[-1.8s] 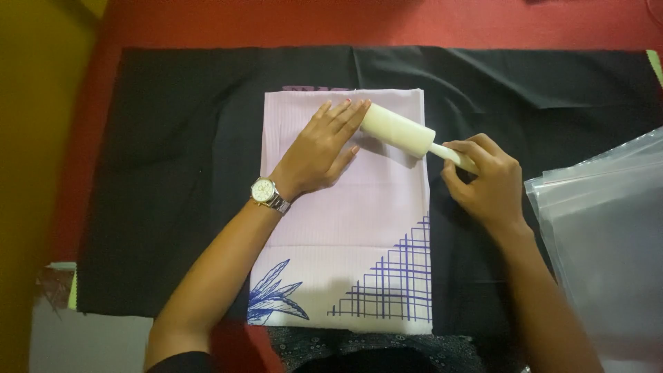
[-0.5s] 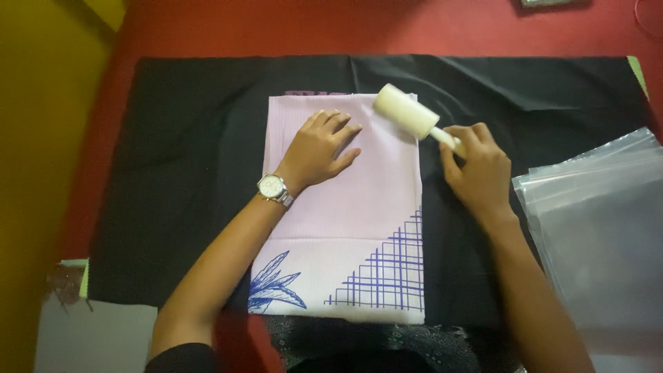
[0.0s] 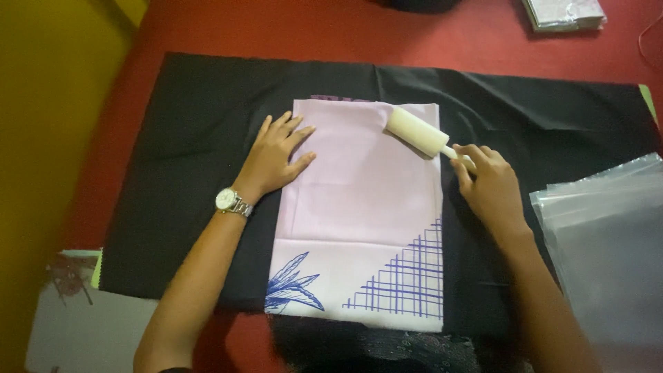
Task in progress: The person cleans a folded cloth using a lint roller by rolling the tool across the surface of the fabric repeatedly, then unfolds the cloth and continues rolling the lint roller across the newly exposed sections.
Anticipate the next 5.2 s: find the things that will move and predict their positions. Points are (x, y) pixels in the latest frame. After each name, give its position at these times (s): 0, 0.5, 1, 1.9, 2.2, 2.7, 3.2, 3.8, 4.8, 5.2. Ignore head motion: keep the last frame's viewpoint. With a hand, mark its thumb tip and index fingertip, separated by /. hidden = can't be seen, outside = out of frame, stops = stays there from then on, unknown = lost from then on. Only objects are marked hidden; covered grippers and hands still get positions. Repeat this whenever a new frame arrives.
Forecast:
white lint roller: (429, 140) (389, 158) (348, 75) (428, 127) (454, 134) (376, 175) (342, 250) (372, 289) (456, 183) (479, 130)
left hand: (316, 155)/(314, 130) (298, 139)/(307, 120) (268, 131)/(279, 100) (319, 147)/(320, 123) (319, 150)/(320, 126) (317, 145)/(318, 124) (313, 142)/(318, 117) (315, 143)/(321, 120) (329, 161)/(323, 115) (334, 164)/(325, 115)
right hand: (456, 163)/(457, 154) (427, 171)/(425, 159) (391, 93)/(379, 80) (459, 131)/(461, 124) (491, 150)/(488, 138) (411, 205)/(403, 187) (376, 278)/(365, 254) (409, 308)/(394, 286) (489, 216)/(490, 198) (508, 158)/(511, 140)

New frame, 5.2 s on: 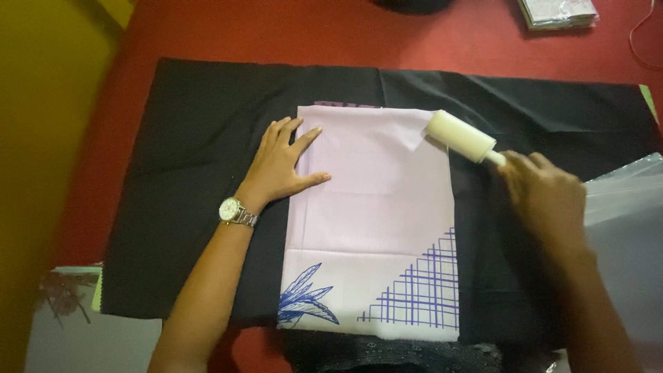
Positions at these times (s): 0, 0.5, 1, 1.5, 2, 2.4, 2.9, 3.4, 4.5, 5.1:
white lint roller: (473, 144) (453, 142) (438, 98) (386, 131) (364, 92) (374, 91) (340, 312) (338, 251) (402, 280) (436, 224)
left hand: (328, 179)/(318, 129) (329, 178)/(314, 127) (329, 178)/(313, 126) (313, 160)/(302, 132) (270, 138)/(278, 147) (305, 152)/(307, 134) (307, 159)/(306, 132) (306, 157)/(306, 130) (304, 155)/(304, 130) (316, 177)/(300, 116)
right hand: (503, 172)/(506, 154) (483, 152)/(483, 144) (466, 116)/(473, 107) (415, 140)/(419, 133) (389, 109)/(400, 101) (403, 116)/(412, 116) (376, 312)/(363, 294) (376, 270)/(370, 251) (433, 301)/(424, 279) (469, 239)/(459, 227)

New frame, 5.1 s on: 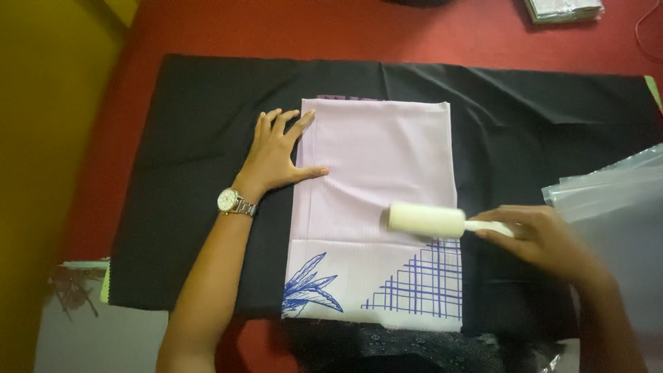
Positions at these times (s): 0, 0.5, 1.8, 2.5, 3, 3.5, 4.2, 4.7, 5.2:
white lint roller: (446, 223) (479, 129) (383, 140) (370, 96) (370, 148) (360, 218) (331, 273) (348, 243) (355, 105)
left hand: (327, 174)/(312, 112) (326, 171)/(315, 114) (326, 172)/(332, 120) (327, 156)/(321, 149) (320, 144)/(317, 135) (323, 151)/(322, 128) (320, 149)/(320, 126) (302, 129)/(308, 104) (305, 129)/(303, 125)
right hand: (480, 238)/(471, 226) (506, 153)/(513, 150) (413, 152)/(412, 145) (393, 106)/(402, 99) (403, 170)/(405, 157) (387, 250)/(388, 230) (365, 286)/(361, 270) (381, 245)/(373, 231) (379, 108)/(380, 107)

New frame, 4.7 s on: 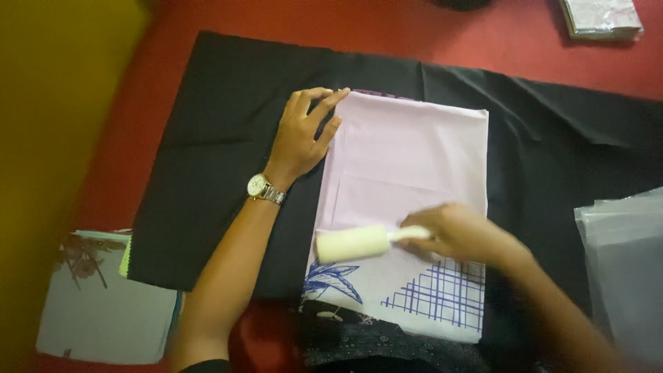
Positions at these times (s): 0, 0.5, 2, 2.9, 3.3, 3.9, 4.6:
white lint roller: (371, 240) (390, 100) (510, 135) (513, 120) (507, 116) (367, 263) (398, 310)
left hand: (338, 119)/(347, 94) (341, 119)/(339, 115) (360, 154)/(366, 114) (366, 156)/(367, 112) (364, 156)/(365, 113) (360, 149)/(363, 110) (359, 148)/(362, 109)
right hand: (405, 246)/(397, 230) (416, 106)/(416, 105) (538, 157)/(545, 150) (534, 145)/(544, 155) (530, 156)/(544, 136) (416, 281)/(403, 262) (444, 325)/(428, 306)

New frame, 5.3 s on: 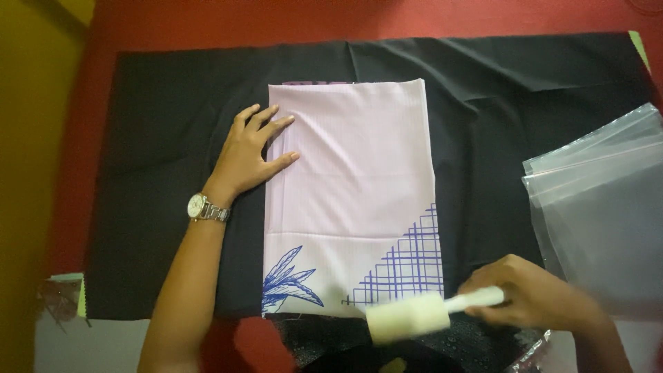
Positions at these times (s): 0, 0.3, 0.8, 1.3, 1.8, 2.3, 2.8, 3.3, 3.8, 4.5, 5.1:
white lint roller: (430, 313) (444, 207) (459, 108) (441, 132) (423, 85) (362, 202) (336, 113) (339, 56) (330, 249) (356, 270) (414, 290)
left hand: (297, 158)/(290, 116) (296, 157)/(291, 118) (297, 157)/(290, 118) (300, 161)/(293, 120) (301, 160)/(294, 120) (280, 137)/(292, 121) (250, 121)/(261, 102) (280, 142)/(278, 124) (279, 144)/(287, 119) (290, 158)/(282, 114) (291, 154)/(283, 110)
right hand: (463, 316)/(453, 311) (483, 229)/(473, 208) (487, 135)/(492, 122) (470, 141)/(470, 134) (450, 109)/(458, 105) (394, 202)/(385, 191) (371, 125)/(374, 111) (366, 79)/(371, 77) (364, 265)/(361, 244) (397, 293)/(390, 269) (456, 306)/(439, 293)

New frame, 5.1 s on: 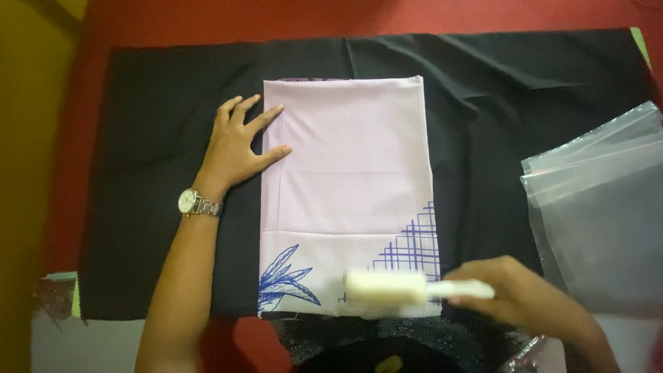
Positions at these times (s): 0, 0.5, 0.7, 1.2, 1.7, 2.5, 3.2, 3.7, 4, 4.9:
white lint roller: (411, 288) (429, 292) (437, 252) (451, 161) (436, 146) (445, 81) (345, 73) (403, 65) (554, 142) (555, 193)
left hand: (288, 151)/(280, 107) (290, 152)/(282, 107) (290, 151)/(282, 107) (291, 151)/(283, 107) (291, 151)/(282, 110) (291, 153)/(277, 110) (294, 156)/(272, 115) (291, 157)/(267, 113) stops
right hand: (453, 304)/(435, 291) (469, 310)/(452, 292) (476, 275)/(459, 255) (486, 191)/(486, 170) (470, 159)/(463, 148) (470, 104)/(479, 97) (372, 89)/(379, 84) (435, 106)/(437, 102) (572, 194)/(589, 185) (555, 239)/(574, 186)

